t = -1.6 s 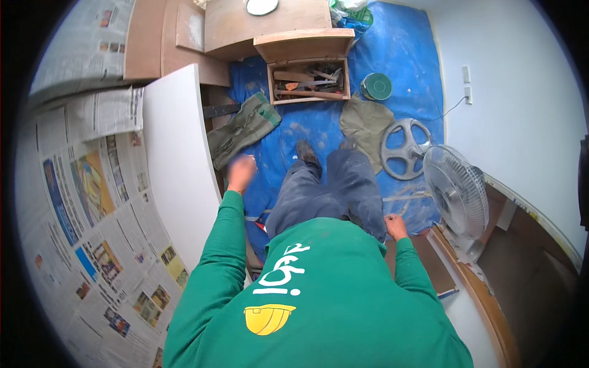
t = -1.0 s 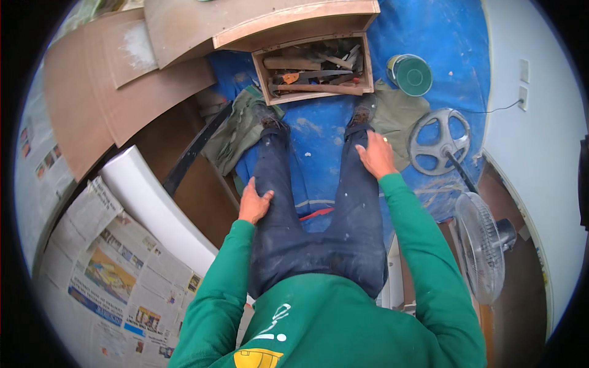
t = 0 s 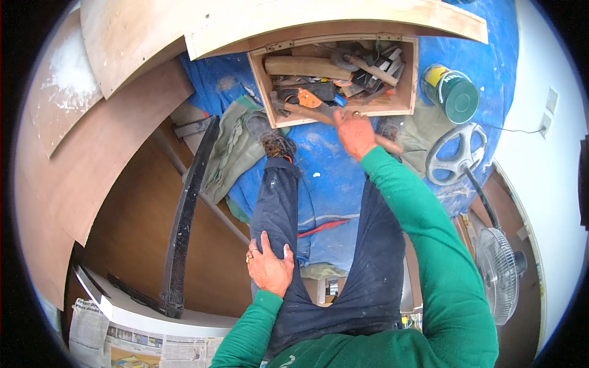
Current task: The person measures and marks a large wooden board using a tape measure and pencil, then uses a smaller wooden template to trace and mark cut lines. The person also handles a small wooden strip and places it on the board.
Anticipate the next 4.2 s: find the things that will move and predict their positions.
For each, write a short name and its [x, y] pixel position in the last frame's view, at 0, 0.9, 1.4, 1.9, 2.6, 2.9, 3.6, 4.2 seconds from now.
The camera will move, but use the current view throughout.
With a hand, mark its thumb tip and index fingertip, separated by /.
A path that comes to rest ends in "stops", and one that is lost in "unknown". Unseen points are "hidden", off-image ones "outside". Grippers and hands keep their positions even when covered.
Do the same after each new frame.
wooden-handled claw hammer: [333, 121] [346, 95] [346, 95] [346, 95] [346, 95] [346, 95] hidden hidden
rectangular wooden block: [307, 67] [308, 72] [311, 91] [308, 67] [308, 67] [308, 67] hidden hidden
hand saw with orange and black handle: [314, 98] [314, 98] [329, 89] [308, 81] [308, 81] [308, 81] hidden hidden
round white paint can lid: outside outside outside outside outside outside [384, 64] [356, 108]
small wooden toolbox lid: [336, 20] [336, 20] [336, 20] [336, 20] [336, 20] [336, 20] [350, 71] [338, 84]
left hand: [286, 249]/[262, 233] [285, 248]/[262, 233] [283, 247]/[261, 231] [287, 243]/[265, 228] [291, 237]/[270, 228] [291, 235]/[270, 225] [262, 190]/[265, 185] [259, 124]/[269, 136]
right hand: [344, 126]/[341, 113] [305, 76]/[305, 65] [308, 98]/[305, 83] [300, 108]/[306, 97] outside outside [422, 99]/[430, 83] [383, 120]/[390, 120]

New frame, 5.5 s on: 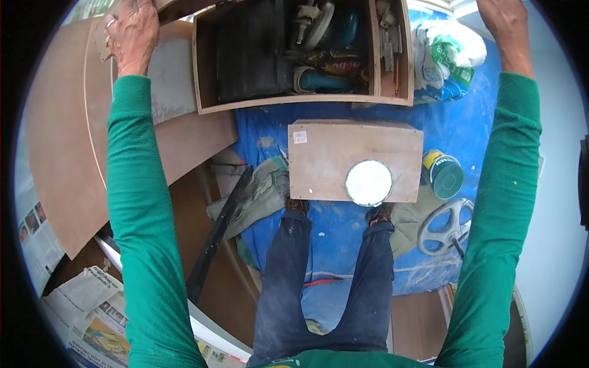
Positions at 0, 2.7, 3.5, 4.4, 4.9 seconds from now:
large plywood tool chest lid: [184, 6] outside outside outside outside

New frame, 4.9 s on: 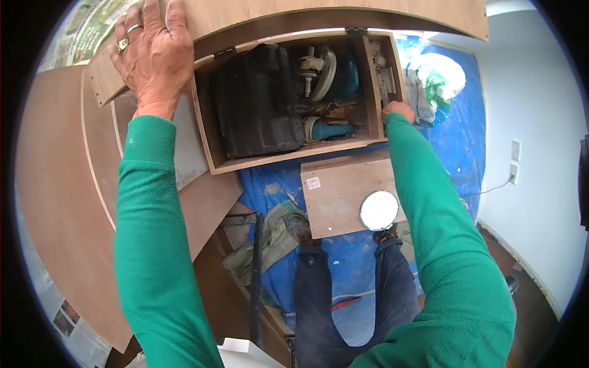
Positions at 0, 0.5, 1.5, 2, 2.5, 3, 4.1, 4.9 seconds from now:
large plywood tool chest lid: [294, 11] [291, 11] [294, 27] [351, 90] [470, 175] [470, 175] hidden hidden
yellow and black tape measure: hidden hidden [425, 135] [427, 287] [444, 309] [439, 348] outside outside
yellow pencil: hidden hidden hidden [433, 267] [466, 284] [457, 345] hidden hidden
left hand: [177, 8]/outside [178, 1]/outside [173, 41]/[149, 18] [245, 164]/[219, 145] [444, 302]/[431, 293] [445, 354]/[437, 337] outside outside
right hand: [388, 110]/[392, 112] [389, 111]/[393, 113] [415, 120]/[419, 119] [425, 274]/[425, 274] [455, 295]/[450, 291] [450, 353]/[453, 346] outside outside

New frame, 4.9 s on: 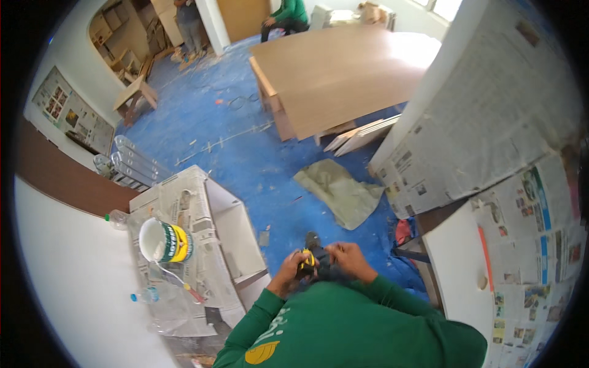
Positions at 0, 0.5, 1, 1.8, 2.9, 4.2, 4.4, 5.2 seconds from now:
yellow and black tape measure: [306, 263] [238, 163] [216, 88] [204, 53] [255, 19] [352, 17] [374, 17] [413, 43]
left hand: [305, 255]/[312, 252] [233, 159]/[239, 158] [217, 88]/[219, 86] [200, 54]/[207, 54] [255, 19]/[255, 20] [346, 13]/[346, 14] [359, 19]/[359, 21] [380, 30]/[380, 32]
right hand: [329, 246]/[328, 249] [239, 152]/[242, 156] [222, 79]/[217, 93] [206, 48]/[207, 50] [253, 17]/[256, 19] [351, 21]/[352, 23] [373, 21]/[375, 22] [414, 51]/[416, 53]

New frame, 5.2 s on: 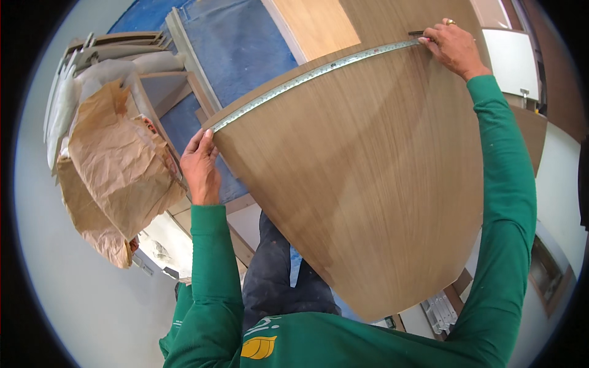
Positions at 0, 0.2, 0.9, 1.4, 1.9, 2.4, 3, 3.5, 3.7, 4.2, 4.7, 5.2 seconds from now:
yellow and black tape measure: [434, 41] [433, 42] [424, 44] [421, 41] [423, 44] [423, 44] [427, 44] [423, 41] [423, 40] [423, 40] [427, 42] [418, 39]
left hand: [206, 132]/[206, 128] [199, 133]/[197, 125] [189, 139]/[189, 133] [186, 143]/[188, 136] [187, 140]/[188, 133] [186, 141]/[188, 133] [190, 135]/[191, 128] [188, 141]/[190, 133] [188, 141]/[190, 134] [189, 140]/[191, 133] [193, 134]/[195, 127] [189, 144]/[190, 137]

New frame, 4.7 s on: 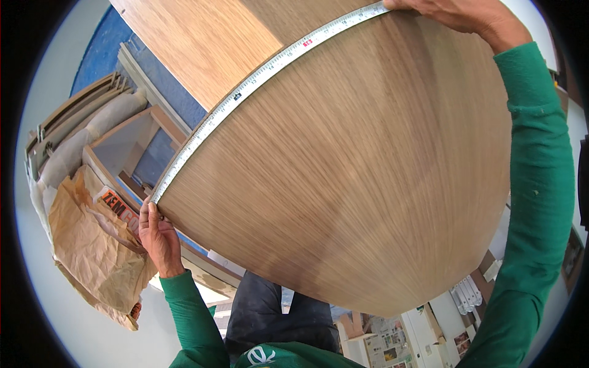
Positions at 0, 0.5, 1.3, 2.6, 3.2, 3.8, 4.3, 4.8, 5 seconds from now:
yellow and black tape measure: [396, 5] [380, 4] [402, 6] [417, 20] [418, 17] [425, 46] [413, 294] [355, 333] [384, 340]
left hand: [149, 207]/[151, 196] [149, 218]/[150, 207] [148, 218]/[147, 208] [147, 220]/[144, 209] [146, 219]/[143, 206] [146, 204]/[146, 193] [244, 278]/[242, 261] [368, 328]/[362, 310] [398, 339]/[394, 325]
right hand: [391, 3]/[415, 3] [373, 4]/[398, 0] [385, 4]/[402, 2] [395, 11]/outside [389, 10]/outside [401, 45]/[418, 43] [399, 287]/[403, 280] [369, 327]/[359, 324] [400, 335]/[393, 331]

